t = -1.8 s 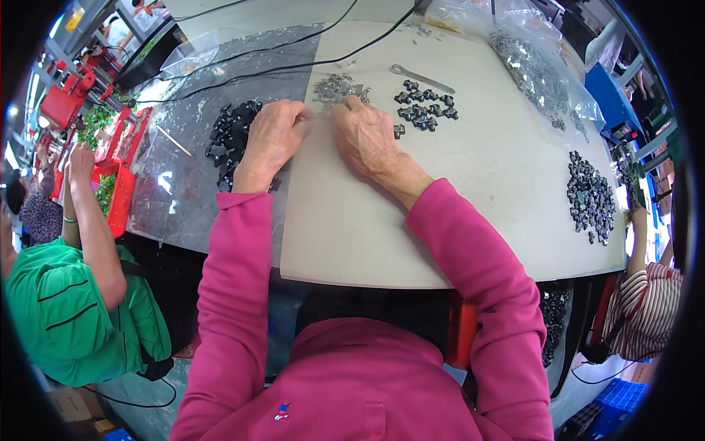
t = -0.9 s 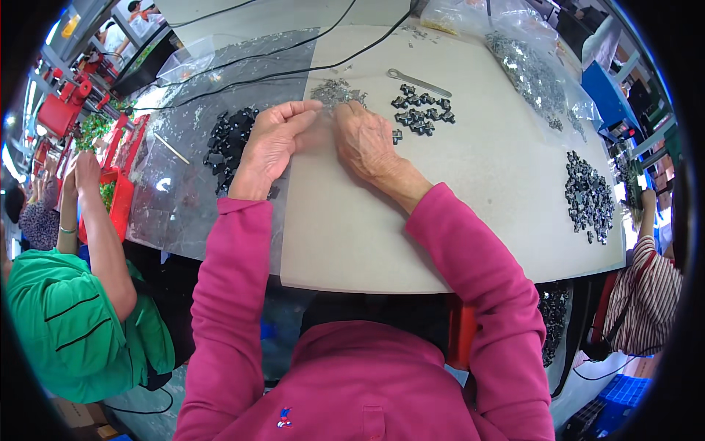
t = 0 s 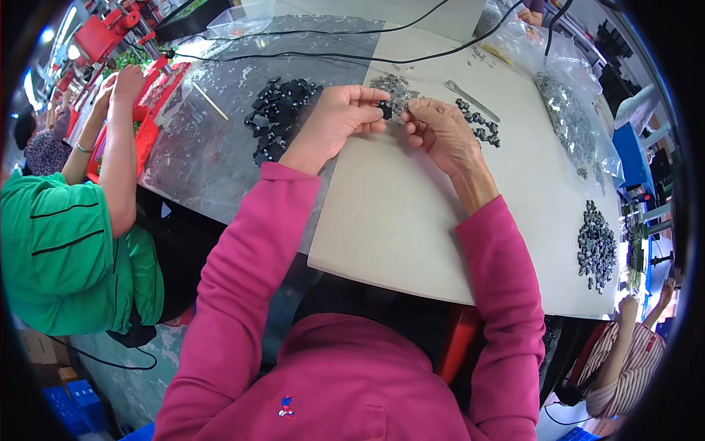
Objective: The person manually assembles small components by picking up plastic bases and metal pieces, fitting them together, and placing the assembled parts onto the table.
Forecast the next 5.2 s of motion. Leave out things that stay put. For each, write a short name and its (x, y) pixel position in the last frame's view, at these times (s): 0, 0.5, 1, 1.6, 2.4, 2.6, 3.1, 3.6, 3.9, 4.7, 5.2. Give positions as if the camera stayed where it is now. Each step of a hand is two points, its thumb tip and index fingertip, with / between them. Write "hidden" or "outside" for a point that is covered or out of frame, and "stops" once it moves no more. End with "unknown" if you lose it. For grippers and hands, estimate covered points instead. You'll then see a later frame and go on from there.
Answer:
black plastic base: (384, 109) (383, 108) (384, 121) (384, 107) (389, 118) (391, 119) (391, 116) (389, 114) (389, 115) (506, 138) (504, 136)
small metal clip: (403, 107) (395, 110) (399, 110) (392, 116) hidden hidden hidden hidden hidden hidden hidden
left hand: (383, 111)/(385, 99) (380, 106)/(384, 95) (383, 119)/(388, 109) (379, 110)/(381, 99) (387, 120)/(392, 109) (387, 116)/(392, 109) (384, 112)/(389, 107) (382, 111)/(387, 106) (381, 112)/(386, 106) (360, 86)/(359, 76) (335, 91)/(341, 83)
right hand: (414, 100)/(409, 110) (403, 108)/(402, 117) (406, 105)/(403, 115) (398, 112)/(399, 121) (400, 110)/(400, 113) (400, 111)/(400, 114) (401, 112)/(399, 110) (400, 115)/(398, 108) (399, 115)/(398, 118) (516, 137)/(520, 150) (423, 114)/(420, 110)

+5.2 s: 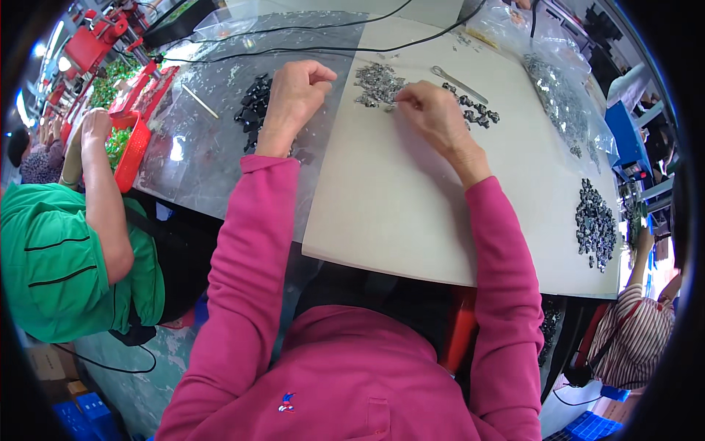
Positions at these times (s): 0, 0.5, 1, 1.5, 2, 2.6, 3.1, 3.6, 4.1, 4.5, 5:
black plastic base: hidden hidden hidden (357, 81) (360, 86) (369, 94) (375, 102) stops
left hand: (323, 82)/(328, 75) (323, 109)/(323, 101) (337, 96)/(333, 91) (360, 89)/(360, 80) (364, 97)/(365, 80) (372, 102)/(374, 87) (385, 113)/(387, 100) (382, 112)/(383, 99) (379, 107)/(383, 97) (373, 98)/(378, 93) (372, 100)/(377, 93)
right hand: (411, 99)/(408, 96) (399, 99)/(398, 94) (393, 112)/(394, 107) (388, 118)/(389, 115) (403, 113)/(401, 110) (396, 104)/(400, 101) (393, 106)/(393, 101) (392, 108)/(392, 104) (392, 106)/(393, 101) (389, 101)/(394, 96) (388, 103)/(389, 100)

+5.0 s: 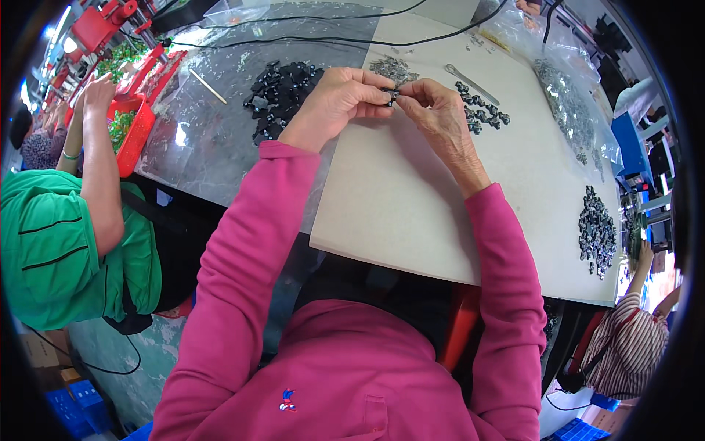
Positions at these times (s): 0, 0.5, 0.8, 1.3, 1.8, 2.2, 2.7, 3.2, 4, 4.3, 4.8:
black plastic base: (392, 96) (394, 103) (457, 97) (501, 143) stops
left hand: (386, 93)/(391, 87) (387, 101)/(390, 94) (392, 96)/(395, 89) (366, 62)/(366, 57) (345, 54)/(344, 50) (331, 99)/(333, 93) (336, 101)/(344, 94) (388, 83)/(396, 73) (394, 103)/(400, 90) stops
right hand: (402, 97)/(403, 94) (405, 100)/(404, 106) (476, 103)/(475, 109) (494, 110)/(492, 111) (429, 94)/(428, 92) (425, 98)/(425, 96) (423, 100)/(424, 98) (407, 91)/(403, 97) (409, 94)/(409, 97) (407, 101)/(413, 99) (406, 102)/(413, 103)

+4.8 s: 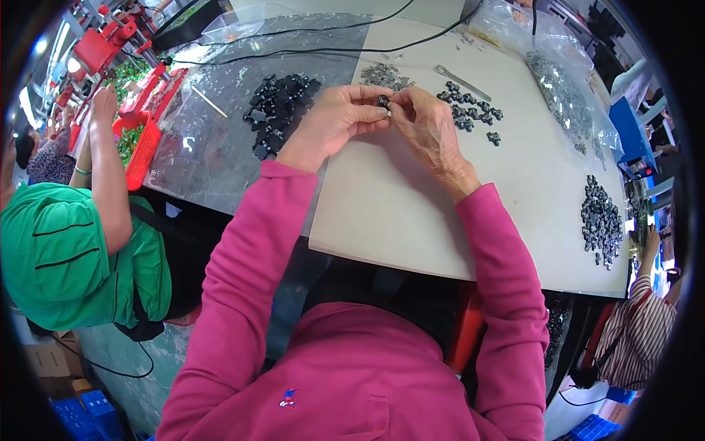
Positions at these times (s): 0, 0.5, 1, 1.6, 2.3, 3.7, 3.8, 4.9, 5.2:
left hand: (383, 109)/(388, 95) (381, 105)/(387, 96) (375, 103)/(381, 95) (376, 94)/(373, 82) (341, 69)/(340, 62) (330, 95)/(332, 86) (331, 97)/(333, 90) (331, 89)/(334, 87) (371, 81)/(380, 83)
right hand: (396, 106)/(403, 107) (394, 106)/(401, 107) (396, 103)/(395, 106) (477, 116)/(485, 125) (446, 97)/(446, 98) (412, 112)/(407, 111) (412, 111)/(408, 110) (413, 113)/(414, 113) (409, 97)/(412, 97)

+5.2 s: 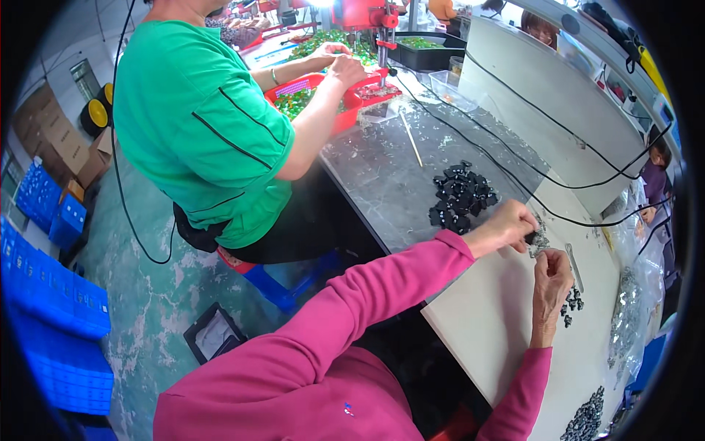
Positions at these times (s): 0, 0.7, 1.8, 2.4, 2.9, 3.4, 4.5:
black plastic base: (531, 237) (549, 258) (542, 264) (539, 265) (538, 265) (538, 265) (542, 256)
left hand: (531, 228)/(533, 233) (546, 260)/(551, 255) (548, 257)/(547, 252) (548, 254)/(546, 255) (544, 258)/(544, 256) (544, 258)/(544, 253) (538, 258)/(545, 249)
right hand: (544, 257)/(545, 257) (551, 265)/(553, 266) (550, 268)/(553, 267) (547, 271)/(550, 268) (550, 266)/(552, 264) stops

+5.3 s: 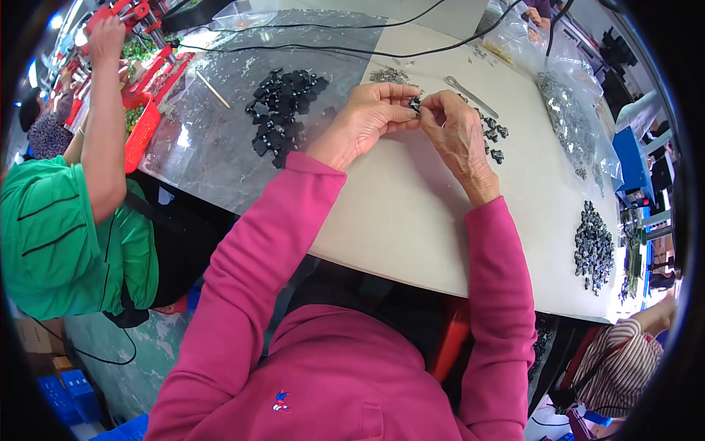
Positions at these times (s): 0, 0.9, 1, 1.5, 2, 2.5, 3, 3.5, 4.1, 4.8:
black plastic base: (414, 104) (414, 105) (414, 104) (413, 105) (441, 101) hidden hidden hidden hidden hidden
left hand: (416, 111)/(417, 95) (416, 112)/(415, 97) (415, 111)/(415, 98) (408, 99)/(408, 91) (393, 78)/(389, 68) (343, 53)/(341, 47) (331, 109)/(329, 99) (331, 104)/(336, 101) (386, 131)/(394, 126) (391, 136)/(392, 126)
right hand: (426, 109)/(431, 106) (426, 111)/(432, 110) (425, 112)/(430, 110) (431, 105)/(428, 113) (449, 107)/(447, 116) (446, 106)/(447, 108) (429, 105)/(428, 104) (410, 106)/(411, 99) (417, 124)/(418, 132) (424, 139)/(427, 138)

